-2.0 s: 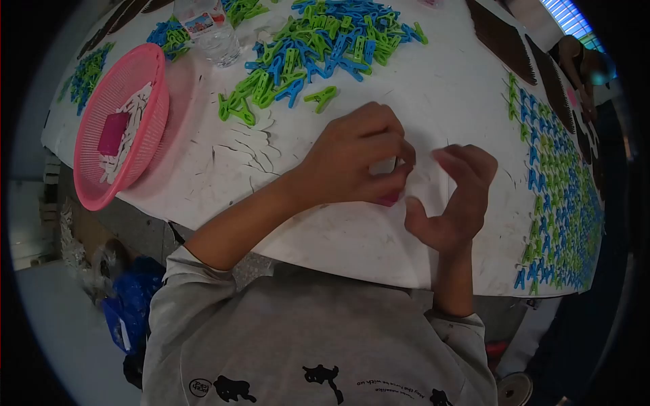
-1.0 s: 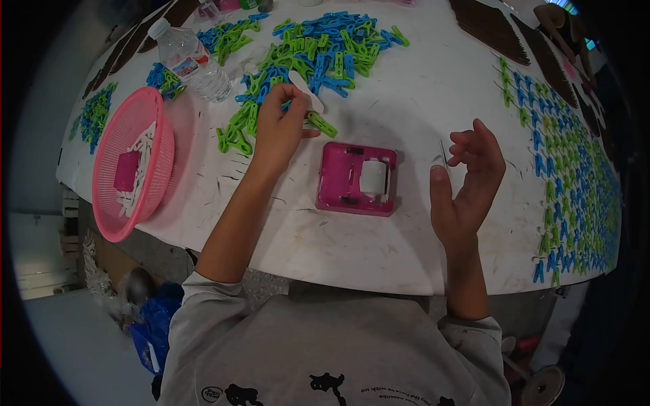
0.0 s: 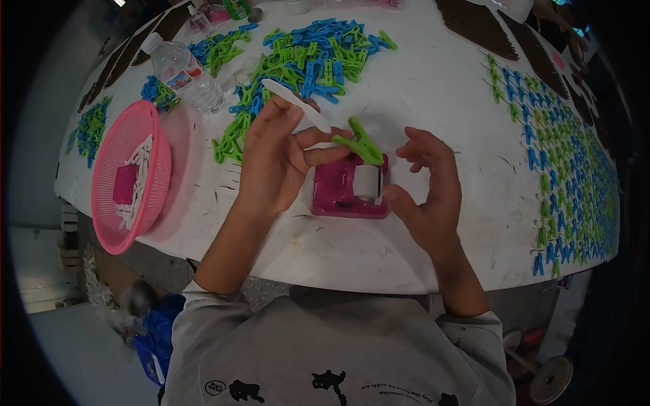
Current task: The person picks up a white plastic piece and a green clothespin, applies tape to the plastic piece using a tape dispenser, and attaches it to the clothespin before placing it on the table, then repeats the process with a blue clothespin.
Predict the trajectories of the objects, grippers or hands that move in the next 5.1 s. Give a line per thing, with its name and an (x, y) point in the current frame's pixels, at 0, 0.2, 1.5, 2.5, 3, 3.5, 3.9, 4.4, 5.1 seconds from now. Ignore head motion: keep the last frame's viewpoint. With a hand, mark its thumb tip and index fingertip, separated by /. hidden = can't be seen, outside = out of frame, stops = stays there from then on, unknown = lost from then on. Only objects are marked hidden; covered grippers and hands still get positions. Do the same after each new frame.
green clothespin: (361, 143) (387, 176) (428, 183) (412, 182) (412, 183) (409, 187) (409, 187) (409, 188) (384, 186)
flat white plastic piece: (297, 105) (338, 143) (372, 180) (381, 177) (384, 183) (381, 182) (380, 183) (381, 184) (374, 170)
left hand: (287, 106)/(304, 99) (322, 135)/(339, 127) (362, 187)/(364, 168) (374, 190)/(370, 180) (375, 189)/(368, 181) (371, 192)/(368, 174) (370, 190)/(367, 173) (371, 193)/(368, 176) (363, 186)/(357, 176)
right hand: (382, 186)/(413, 131) (366, 199)/(388, 140) (433, 198)/(456, 160) (411, 205)/(437, 164) (410, 205)/(434, 162) (407, 208)/(436, 164) (407, 211)/(436, 164) (406, 210)/(434, 166) (391, 189)/(393, 168)

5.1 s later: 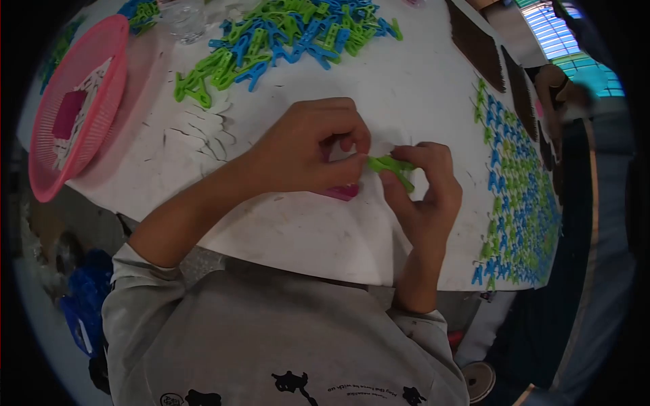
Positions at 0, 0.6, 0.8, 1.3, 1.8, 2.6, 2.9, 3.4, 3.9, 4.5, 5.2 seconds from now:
green clothespin: (391, 168) (386, 152) (385, 151) (375, 147) (368, 143) (367, 144) (367, 148) (370, 152) (378, 157) (384, 160) (490, 151)
flat white plastic piece: (378, 148) (372, 135) (373, 137) (360, 138) (352, 136) (351, 138) (348, 143) (352, 148) (361, 157) (368, 160) (475, 138)
left hand: (357, 162)/(355, 150) (350, 134)/(354, 123) (313, 95)/(311, 89) (269, 85)/(259, 84) (270, 78)/(260, 78) (276, 79)/(265, 78) (275, 81)/(263, 80) (274, 87)/(262, 86) (276, 93)/(264, 90) (281, 99)/(267, 94) (285, 103)/(269, 101)
right hand: (384, 173)/(397, 153) (371, 158)/(378, 136) (369, 159)/(377, 140) (362, 147)/(366, 131) (354, 149)/(353, 128) (361, 151)/(352, 131) (363, 154)/(354, 135) (365, 159)/(357, 142) (377, 163)/(371, 148) (386, 169)/(383, 156) (475, 147)/(480, 140)

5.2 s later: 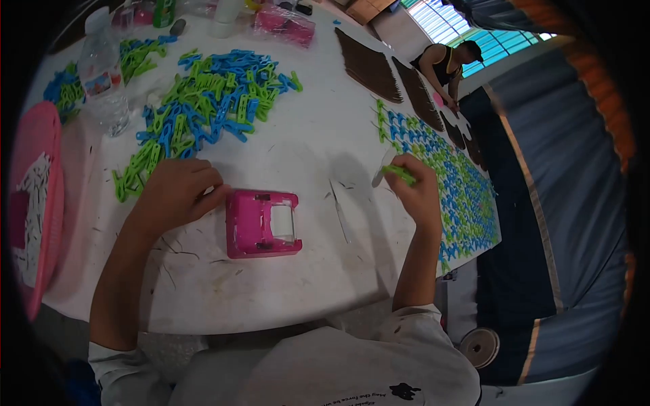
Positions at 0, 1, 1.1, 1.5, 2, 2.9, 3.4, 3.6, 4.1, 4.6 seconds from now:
flat white plastic piece: (384, 167) (391, 160) (393, 162) (395, 169) (395, 168) (397, 168) (398, 166) (398, 163) stops
left hand: (222, 190)/(208, 191) (218, 184)/(214, 185) (217, 183)/(213, 185) (215, 181)/(211, 183) (208, 177)/(205, 178) (202, 176)/(201, 174) (201, 176)/(199, 175) (200, 175)/(196, 176) (198, 172)/(193, 173) (196, 171)/(192, 173)
right hand: (386, 175)/(389, 167) (396, 167)/(396, 169) (396, 169)/(395, 173) (399, 177)/(400, 181) stops

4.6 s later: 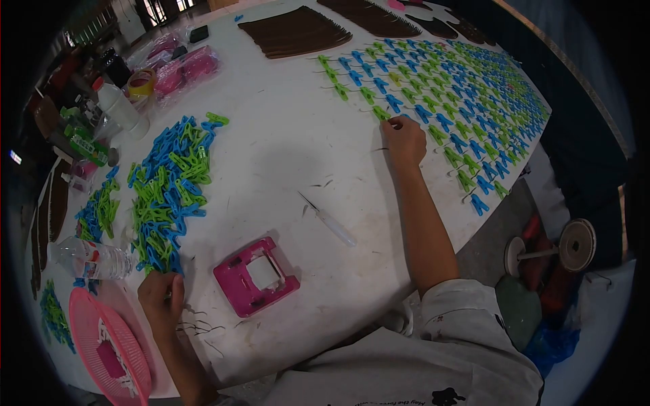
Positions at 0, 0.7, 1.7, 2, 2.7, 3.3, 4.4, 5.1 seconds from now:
flat white plastic piece: hidden hidden hidden hidden hidden (238, 298) (241, 281) (243, 285)
left hand: (176, 277)/(174, 280) (174, 277)/(170, 280) (186, 313)/(174, 298) (183, 314)/(174, 308) (184, 309)/(177, 306) (232, 310)/(235, 306) (227, 296)/(222, 291) (230, 292)/(225, 289)
right hand: (386, 125)/(390, 126) (383, 127)/(392, 129) (339, 160)/(356, 149) (339, 162)/(354, 150) (337, 162)/(352, 148) (250, 297)/(237, 292) (255, 275)/(242, 273) (253, 272)/(245, 268)

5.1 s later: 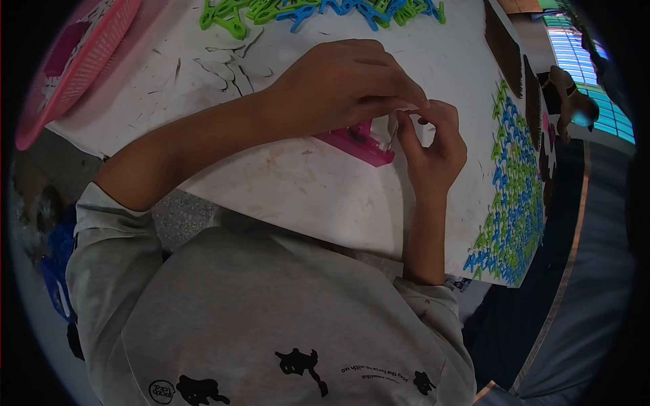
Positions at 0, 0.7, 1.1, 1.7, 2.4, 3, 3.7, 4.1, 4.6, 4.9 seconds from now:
flat white plastic piece: (400, 115) (396, 110) (391, 109) (395, 122) (410, 124) (431, 132) (444, 133) (424, 151) (373, 37) outside
left hand: (397, 105)/(416, 100) (387, 98)/(398, 87) (377, 101)/(386, 91) (366, 104)/(380, 100) (372, 116)/(392, 106) (374, 129)/(405, 115) (392, 127)/(415, 102) (397, 145)/(422, 136) (386, 86)/(408, 74) outside
right hand: (399, 117)/(412, 108) (399, 119)/(407, 111) (402, 123)/(407, 115) (406, 129)/(411, 119) (414, 134)/(419, 124) (433, 136)/(439, 128) (447, 137)/(458, 127) (419, 156)/(442, 152) (422, 174)/(498, 133) (441, 151)/(508, 126)

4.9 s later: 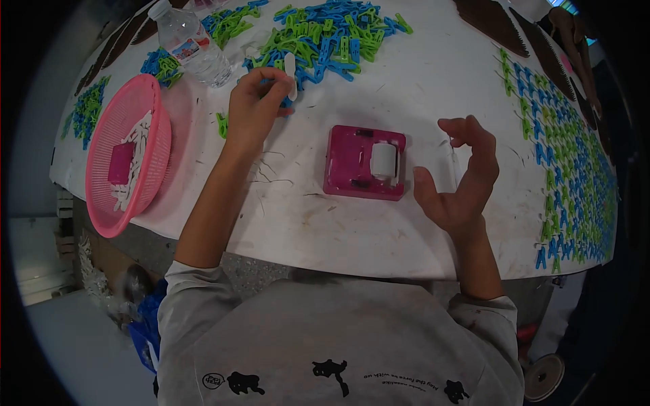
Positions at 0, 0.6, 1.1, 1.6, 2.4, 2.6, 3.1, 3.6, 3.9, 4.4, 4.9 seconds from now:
flat white plastic piece: (290, 76) (292, 79) (299, 84) (299, 86) (325, 61) (431, 85) (454, 93) (458, 103) (475, 111) stops
blue clothespin: (288, 101) (291, 101) (297, 111) (300, 118) (361, 125) (425, 154) (485, 124) (441, 125) (443, 127) stops
left hand: (287, 79)/(286, 78) (290, 81)/(286, 80) (298, 87)/(294, 85) (295, 87)/(291, 86) (312, 59)/(328, 48) (429, 78)/(430, 57) (445, 101)/(439, 95) (446, 109)/(445, 89) (460, 114)/(464, 103) (450, 116)/(461, 104) (448, 117)/(457, 107)
right hand: (416, 170)/(457, 113) (428, 160)/(453, 109) (427, 158)/(452, 109) (429, 152)/(449, 108) (427, 165)/(437, 113) (450, 187)/(454, 124) (504, 145)/(499, 126) (467, 152)/(467, 120) stops

